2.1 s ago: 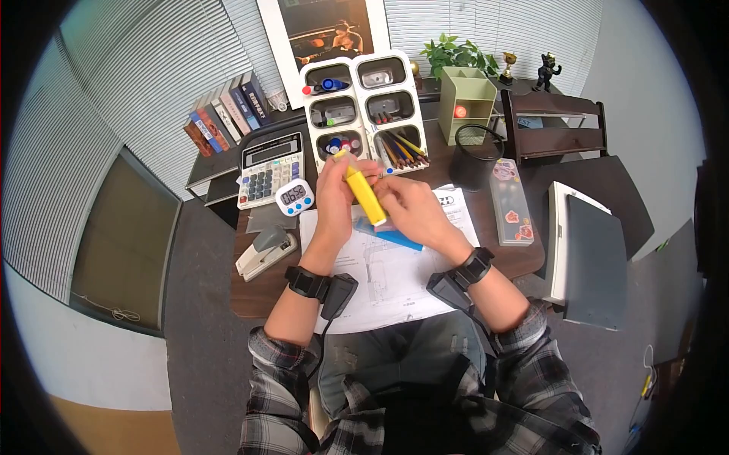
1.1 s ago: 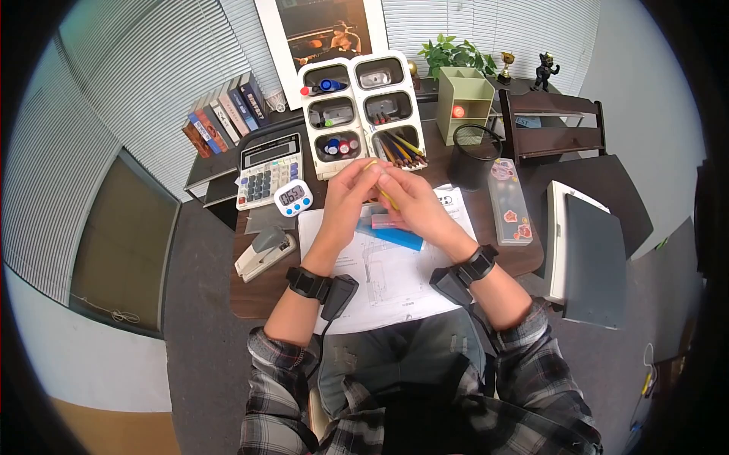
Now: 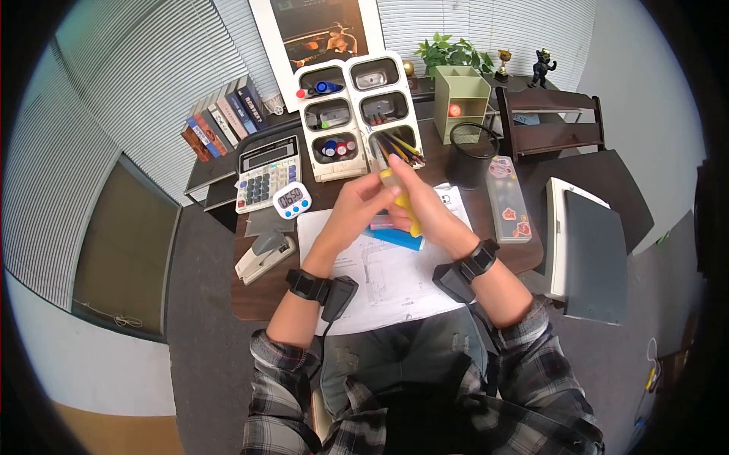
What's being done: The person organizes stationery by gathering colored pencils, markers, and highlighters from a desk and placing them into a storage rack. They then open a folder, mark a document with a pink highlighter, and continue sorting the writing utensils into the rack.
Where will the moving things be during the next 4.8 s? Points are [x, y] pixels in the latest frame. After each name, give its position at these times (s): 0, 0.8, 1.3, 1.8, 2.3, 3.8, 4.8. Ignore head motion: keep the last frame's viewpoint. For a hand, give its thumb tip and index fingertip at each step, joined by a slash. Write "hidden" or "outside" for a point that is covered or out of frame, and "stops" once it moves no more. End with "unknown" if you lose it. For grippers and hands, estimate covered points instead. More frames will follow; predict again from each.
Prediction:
yellow highlighter: [401, 201] [406, 193] [383, 212] [384, 225] [411, 220] [412, 207] [416, 212]
pink highlighter: [386, 222] [386, 222] [386, 222] [386, 222] [385, 212] [392, 212] [401, 213]
blue highlighter: [393, 239] [393, 239] [393, 239] [393, 239] [374, 226] [363, 212] [374, 211]
blue highlighter: [396, 233] [396, 233] [396, 233] [396, 233] [368, 220] [384, 207] [388, 207]
left hand: [395, 187]/[401, 181] [353, 162]/[374, 170] [327, 160]/[347, 169] [328, 161]/[346, 172] [328, 161]/[346, 172] [371, 168]/[390, 170] [390, 183]/[398, 170]
right hand: [396, 159]/[388, 199] [402, 165]/[396, 197] [365, 222]/[374, 204] [380, 237]/[381, 204] [384, 232]/[383, 203] [377, 181]/[383, 171] [391, 162]/[387, 174]

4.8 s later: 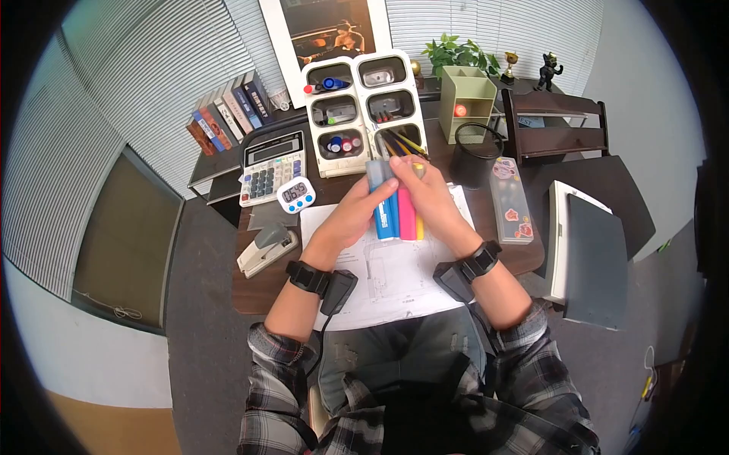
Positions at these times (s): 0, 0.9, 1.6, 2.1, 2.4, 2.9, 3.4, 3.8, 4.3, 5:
yellow highlighter: [419, 209] [420, 216] [421, 218] [396, 231] [396, 223] [382, 213] [375, 212] [365, 192] [366, 176] [371, 167]
pink highlighter: [406, 207] [409, 214] [409, 214] [391, 233] [396, 230] [370, 222] [365, 213] [358, 208] [345, 204] [348, 204]
blue highlighter: [379, 204] [384, 208] [382, 210] [364, 238] [371, 231] [349, 217] [347, 218] [337, 212] [327, 211] [330, 210]
blue highlighter: [392, 204] [393, 210] [393, 216] [365, 242] [366, 237] [360, 230] [358, 224] [349, 214] [340, 212] [340, 212]
left hand: [395, 180]/[403, 168] [401, 192]/[408, 178] [402, 194]/[406, 181] [372, 216]/[377, 206] [372, 203]/[377, 199] [375, 198]/[385, 196] [371, 192]/[371, 187] [354, 182]/[354, 175] [333, 170]/[333, 169] [332, 171]/[333, 168]
right hand: [396, 159]/[391, 171] [391, 164]/[386, 182] [390, 165]/[388, 179] [375, 183]/[371, 195] [384, 171]/[381, 191] [392, 167]/[385, 177] [381, 183]/[377, 172] [373, 204]/[372, 187] [380, 195]/[374, 180] [396, 167]/[385, 162]

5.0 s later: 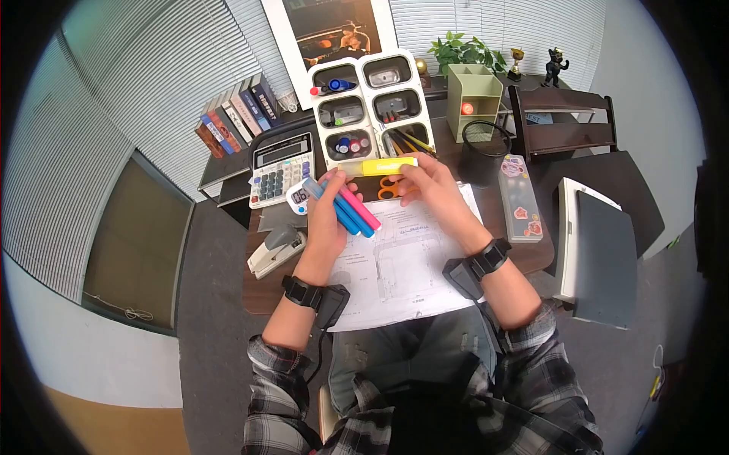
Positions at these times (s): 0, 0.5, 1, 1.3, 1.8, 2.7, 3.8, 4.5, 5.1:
yellow highlighter: [379, 167] [379, 167] [380, 166] [381, 166] [380, 166] [378, 168] [381, 180] [388, 164] [397, 155]
pink highlighter: [355, 205] [355, 204] [356, 203] [356, 203] [355, 203] [356, 201] [363, 186] [364, 179] [368, 181]
right hand: [403, 167]/[393, 162] [416, 155]/[398, 159] [417, 154]/[398, 158] [418, 153]/[398, 158] [417, 153]/[398, 158] [393, 178]/[387, 168] [381, 203]/[386, 191] [390, 185]/[388, 175] [398, 174]/[392, 170]

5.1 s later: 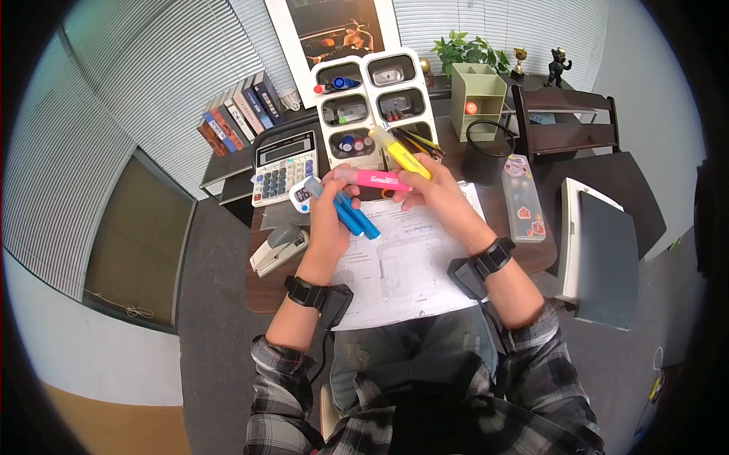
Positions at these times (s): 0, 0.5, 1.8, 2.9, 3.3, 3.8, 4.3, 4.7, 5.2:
yellow highlighter: [401, 154] [402, 154] [386, 175] [397, 194] stops
pink highlighter: [372, 180] [373, 180] [382, 195] [391, 210] [393, 213] stops
blue highlighter: [355, 214] [356, 214] [364, 220] [366, 205] [370, 204] [371, 188] [371, 184] [371, 193] [361, 214]
left hand: [341, 178]/[347, 167] [344, 179]/[347, 166] [354, 177]/[364, 170] [349, 179]/[355, 171] [348, 177]/[356, 171] [347, 175]/[358, 166] [347, 176]/[358, 166] [352, 177]/[362, 169] [349, 172]/[354, 183]
right hand: [402, 172]/[396, 168] [402, 173]/[397, 169] [389, 192]/[383, 186] [396, 198]/[398, 191] [386, 198]/[395, 200] [388, 194]/[389, 196] unknown

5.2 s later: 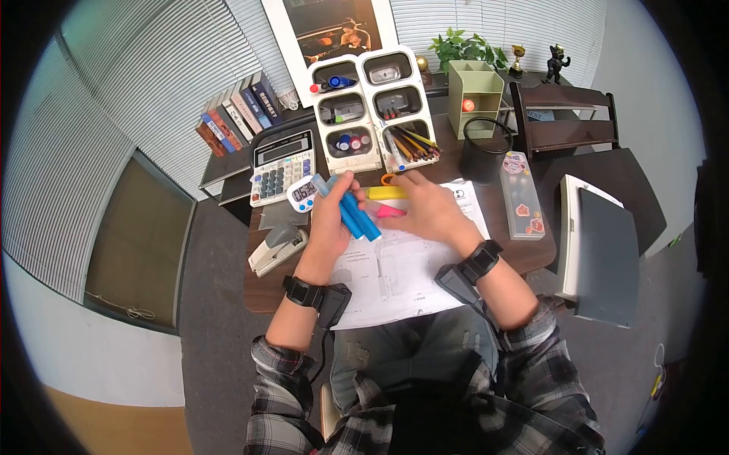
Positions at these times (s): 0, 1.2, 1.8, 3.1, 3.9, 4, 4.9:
yellow highlighter: [388, 192] [384, 188] [341, 184] [362, 189] [399, 195] [399, 194] [389, 218]
pink highlighter: [391, 213] [388, 223] [382, 214] [390, 183] [417, 163] [419, 161] [396, 184]
blue highlighter: [343, 212] [355, 225] [338, 214] [354, 215] [372, 220] stops
blue highlighter: [358, 213] [370, 229] [357, 220] [367, 224] [382, 213] stops
left hand: [346, 172]/[351, 182] [366, 189]/[373, 199] [340, 185]/[343, 180] [361, 176]/[368, 175] [404, 212]/[401, 198] [402, 207]/[401, 196] [398, 211]/[394, 189]
right hand: [388, 210]/[397, 183] [381, 226]/[388, 216] [385, 228]/[392, 228] [386, 192]/[387, 199] [395, 170]/[397, 165] [397, 169]/[398, 165] [378, 203]/[382, 169]

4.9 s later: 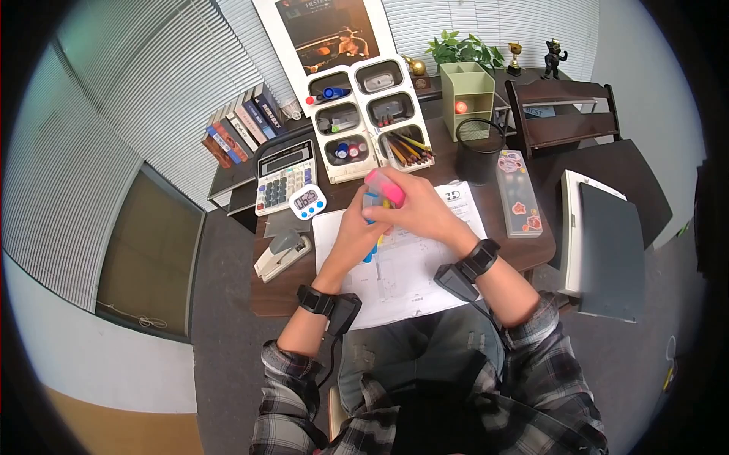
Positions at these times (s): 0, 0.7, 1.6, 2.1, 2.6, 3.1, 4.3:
pink highlighter: [386, 189] [403, 168] [402, 168] [399, 173] [400, 173] [397, 174] [401, 179]
blue highlighter: [375, 218] [387, 216] [389, 210] [392, 217] [390, 218] [391, 221] [394, 227]
left hand: [393, 214]/[388, 193] [386, 199]/[395, 198] [376, 197]/[388, 196] [382, 205]/[396, 203] [370, 200]/[395, 209] [373, 201]/[397, 212] [404, 225]/[402, 218]
right hand: [371, 207]/[375, 174] [384, 184]/[386, 172] [391, 183]/[389, 181] [390, 187]/[387, 185] [390, 185]/[379, 183] [390, 188]/[379, 184] [378, 198]/[376, 198]

